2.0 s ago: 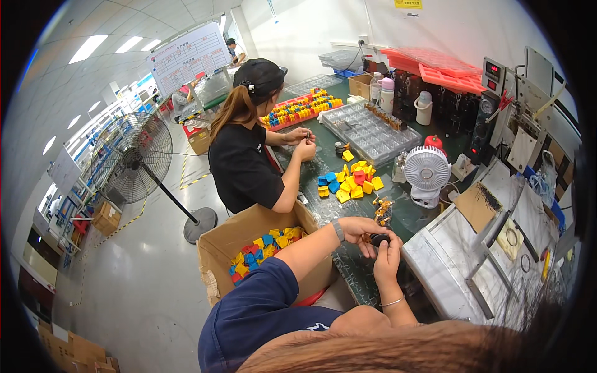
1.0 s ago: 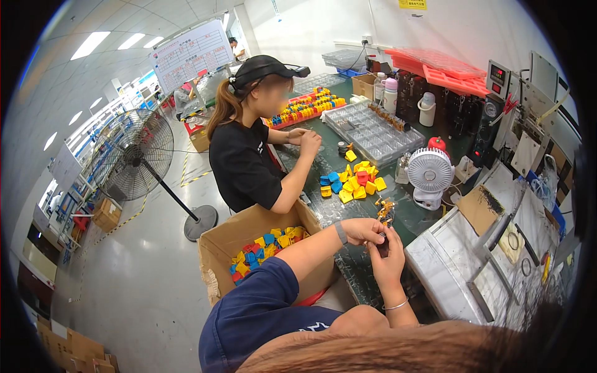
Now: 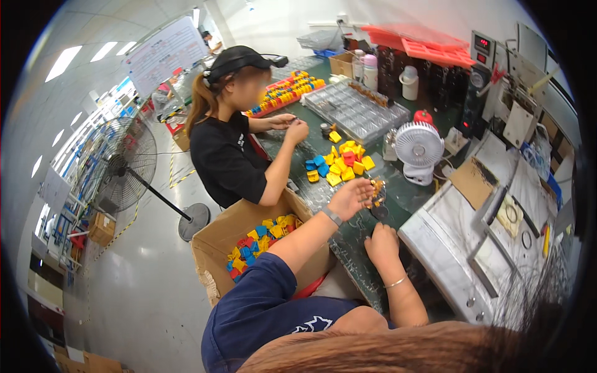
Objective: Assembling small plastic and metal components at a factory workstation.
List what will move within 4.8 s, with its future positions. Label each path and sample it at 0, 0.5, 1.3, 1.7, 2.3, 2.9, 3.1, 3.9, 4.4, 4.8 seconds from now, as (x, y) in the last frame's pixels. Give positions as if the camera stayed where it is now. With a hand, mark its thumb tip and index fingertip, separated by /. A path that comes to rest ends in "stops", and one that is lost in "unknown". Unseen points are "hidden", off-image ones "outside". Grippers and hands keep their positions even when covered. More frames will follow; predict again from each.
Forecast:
small orange figurine on round black base: hidden hidden hidden hidden (368, 203) (353, 216) (352, 213) (353, 215) (336, 233) (329, 244)
left hand: (359, 180)/(368, 183) (360, 183)/(366, 186) (368, 190)/(368, 189) (292, 285)/(281, 261) (281, 281)/(265, 281) (350, 217)/(352, 208) (350, 212)/(351, 204) (348, 213)/(349, 209) (339, 200)/(338, 198) (339, 205)/(338, 205)
right hand: (370, 240)/(377, 233) (365, 235)/(386, 213) (372, 215)/(387, 201) (377, 205)/(383, 196) (361, 210)/(378, 194) (345, 220)/(364, 196) (346, 220)/(363, 198) (346, 222)/(361, 199) (334, 234)/(343, 218) (326, 251)/(335, 242)

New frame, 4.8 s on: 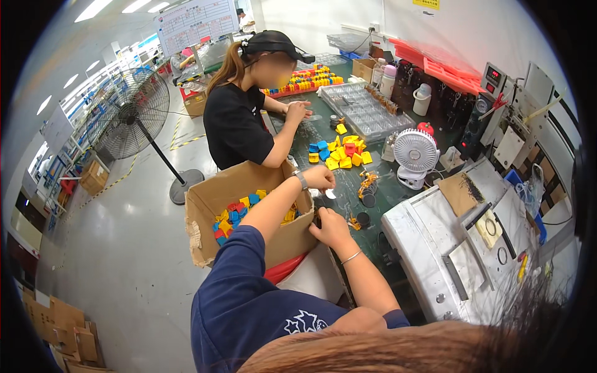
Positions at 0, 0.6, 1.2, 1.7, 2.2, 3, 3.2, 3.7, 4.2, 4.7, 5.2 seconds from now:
small orange figurine on round black base: hidden hidden hidden hidden hidden (371, 198) (371, 198) (352, 193) (352, 194) (351, 199) (355, 200)
left hand: (333, 187)/(332, 187) (327, 194)/(326, 192) (327, 192)/(327, 190) (326, 194)/(334, 183) (334, 195)/(329, 183) (339, 193)/(332, 181) (340, 191)/(333, 179) (354, 192)/(355, 184) (352, 192)/(356, 188) (352, 196)/(353, 193) (344, 178)/(344, 176)
right hand: (312, 225)/(323, 218) (315, 224)/(325, 216) (315, 223)/(324, 216) (336, 210)/(343, 201) (356, 216)/(362, 210) (350, 206)/(363, 200) (349, 206)/(363, 198) (335, 208)/(343, 191) (346, 200)/(361, 185) (346, 203)/(358, 190) (349, 203)/(363, 193)

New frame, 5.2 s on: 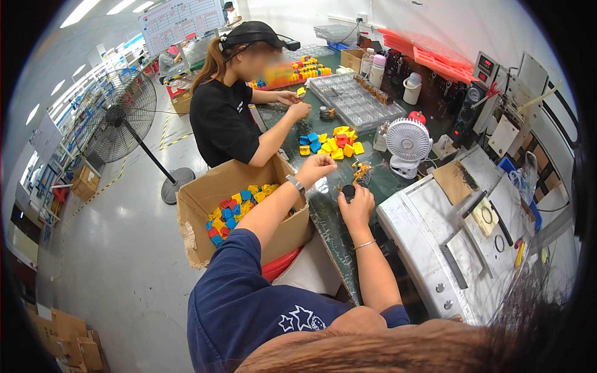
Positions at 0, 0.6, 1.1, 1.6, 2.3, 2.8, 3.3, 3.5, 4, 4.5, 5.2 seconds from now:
small orange figurine on round black base: hidden hidden hidden hidden hidden hidden (361, 177) (351, 183) (346, 191) (347, 194) (348, 205)
left hand: (335, 170)/(334, 168) (318, 188)/(318, 186) (320, 192)/(318, 186) (320, 191)/(320, 182) (327, 187)/(326, 178) (356, 188)/(363, 187) (355, 175)/(357, 171) (353, 180)/(354, 175) (344, 188)/(346, 184) (344, 191)/(343, 187) (320, 189)/(321, 188)
right hand: (342, 195)/(355, 185) (341, 197)/(354, 195) (349, 211)/(358, 205) (348, 211)/(350, 207) (346, 206)/(354, 198) (333, 208)/(348, 190) (344, 201)/(354, 184) (345, 192)/(358, 176) (341, 197)/(352, 188) (344, 202)/(353, 194) (352, 210)/(359, 206)

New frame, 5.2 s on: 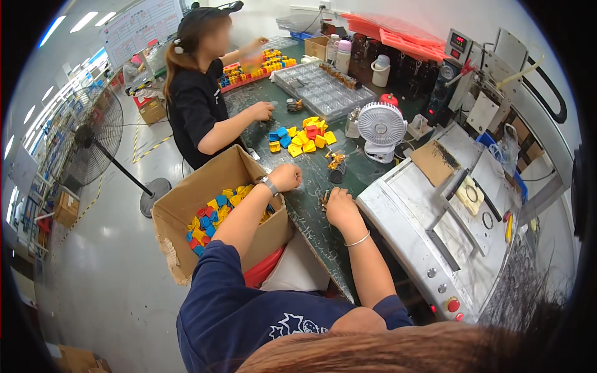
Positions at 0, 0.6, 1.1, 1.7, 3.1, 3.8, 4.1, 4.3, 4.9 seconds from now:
small orange figurine on round black base: hidden hidden hidden hidden (334, 168) (316, 185) (320, 188) stops
left hand: (296, 184)/(296, 184) (296, 184)/(297, 183) (309, 180)/(312, 166) (243, 362)/(229, 361) (328, 176)/(329, 171) (313, 180)/(313, 179) (317, 184)/(316, 182) stops
right hand: (331, 203)/(337, 197) (334, 206)/(338, 193) (325, 202)/(336, 186) (312, 200)/(331, 178) (312, 203)/(328, 174) (314, 193)/(320, 180) (320, 195)/(324, 185) (323, 195)/(328, 186) (326, 193)/(328, 187)

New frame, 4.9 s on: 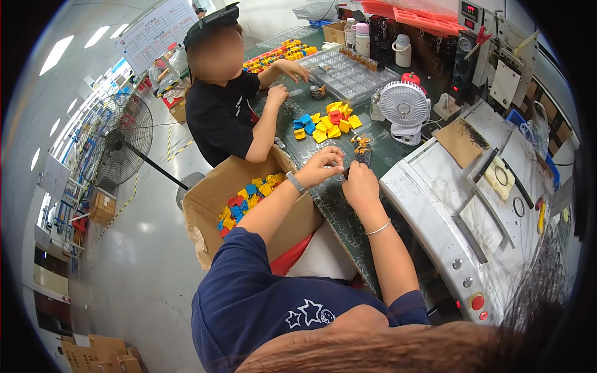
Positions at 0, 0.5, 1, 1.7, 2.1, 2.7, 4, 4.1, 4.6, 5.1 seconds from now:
small orange figurine on round black base: hidden hidden hidden (364, 155) (364, 158) (361, 159) (351, 164) (351, 165) (350, 167) (351, 175)
left hand: (340, 171)/(339, 169) (322, 173)/(322, 173) (318, 169)/(319, 171) (322, 170)/(322, 163) (360, 163)/(367, 152) (360, 166)/(369, 157) (348, 165)/(348, 163) (347, 163)/(347, 161) (324, 171)/(325, 169) (317, 174)/(314, 173)

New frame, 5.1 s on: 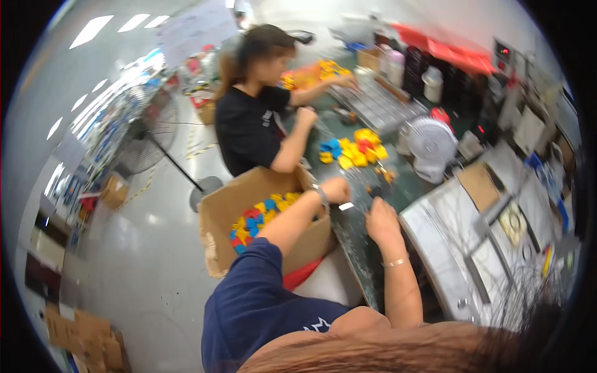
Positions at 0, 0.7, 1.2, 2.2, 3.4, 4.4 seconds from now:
small orange figurine on round black base: hidden (382, 191) (395, 189) (378, 201) (377, 204) (379, 206)
left hand: (346, 200)/(343, 199) (359, 198)/(360, 196) (389, 199)/(396, 190) (380, 196)/(382, 190) (374, 202)/(372, 198) (352, 206)/(353, 206)
right hand: (373, 212)/(375, 209) (385, 220)/(391, 211) (378, 213)/(393, 193) (372, 207)/(382, 191) (372, 210)/(382, 199) (373, 211)/(386, 202)

